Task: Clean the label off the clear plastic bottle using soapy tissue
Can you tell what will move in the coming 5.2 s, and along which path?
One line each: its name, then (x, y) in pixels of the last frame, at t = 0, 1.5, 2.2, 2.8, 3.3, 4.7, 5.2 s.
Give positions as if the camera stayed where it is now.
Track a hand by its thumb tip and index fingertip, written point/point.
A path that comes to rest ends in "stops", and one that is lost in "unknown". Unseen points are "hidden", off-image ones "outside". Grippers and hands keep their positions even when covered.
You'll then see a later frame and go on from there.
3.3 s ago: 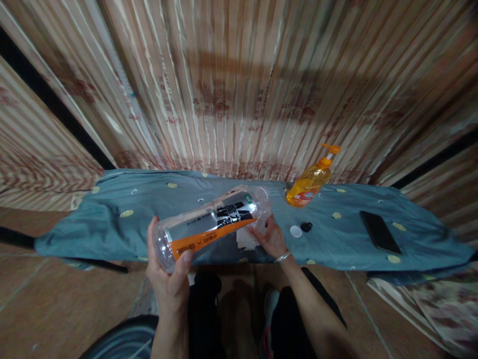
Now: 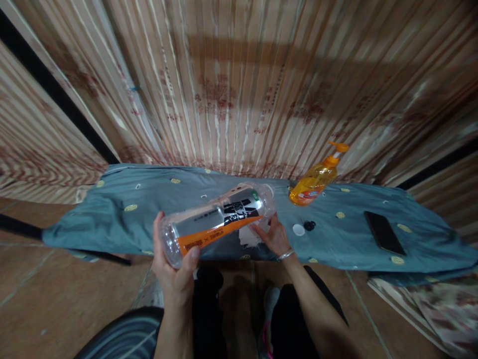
clear plastic bottle with orange and silver label: (218, 221) (219, 221) (220, 222) (219, 220) (218, 222) (216, 229) (216, 232)

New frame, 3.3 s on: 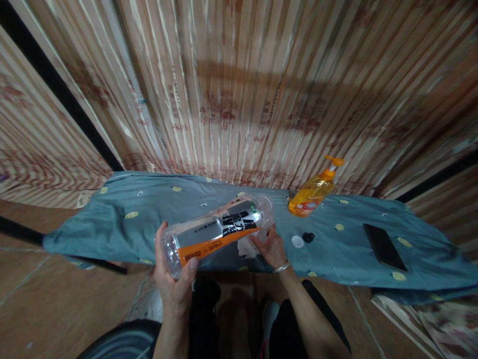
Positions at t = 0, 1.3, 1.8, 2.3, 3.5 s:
clear plastic bottle with orange and silver label: (217, 231) (215, 238) stops

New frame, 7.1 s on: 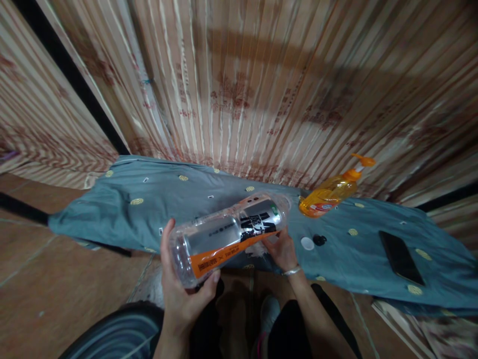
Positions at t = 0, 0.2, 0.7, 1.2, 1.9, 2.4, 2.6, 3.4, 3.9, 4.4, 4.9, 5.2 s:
left hand: (218, 264)/(169, 223) (218, 265)/(169, 223) (220, 265)/(179, 224) (220, 265)/(181, 226) (222, 267)/(184, 227) (222, 265)/(187, 227) stops

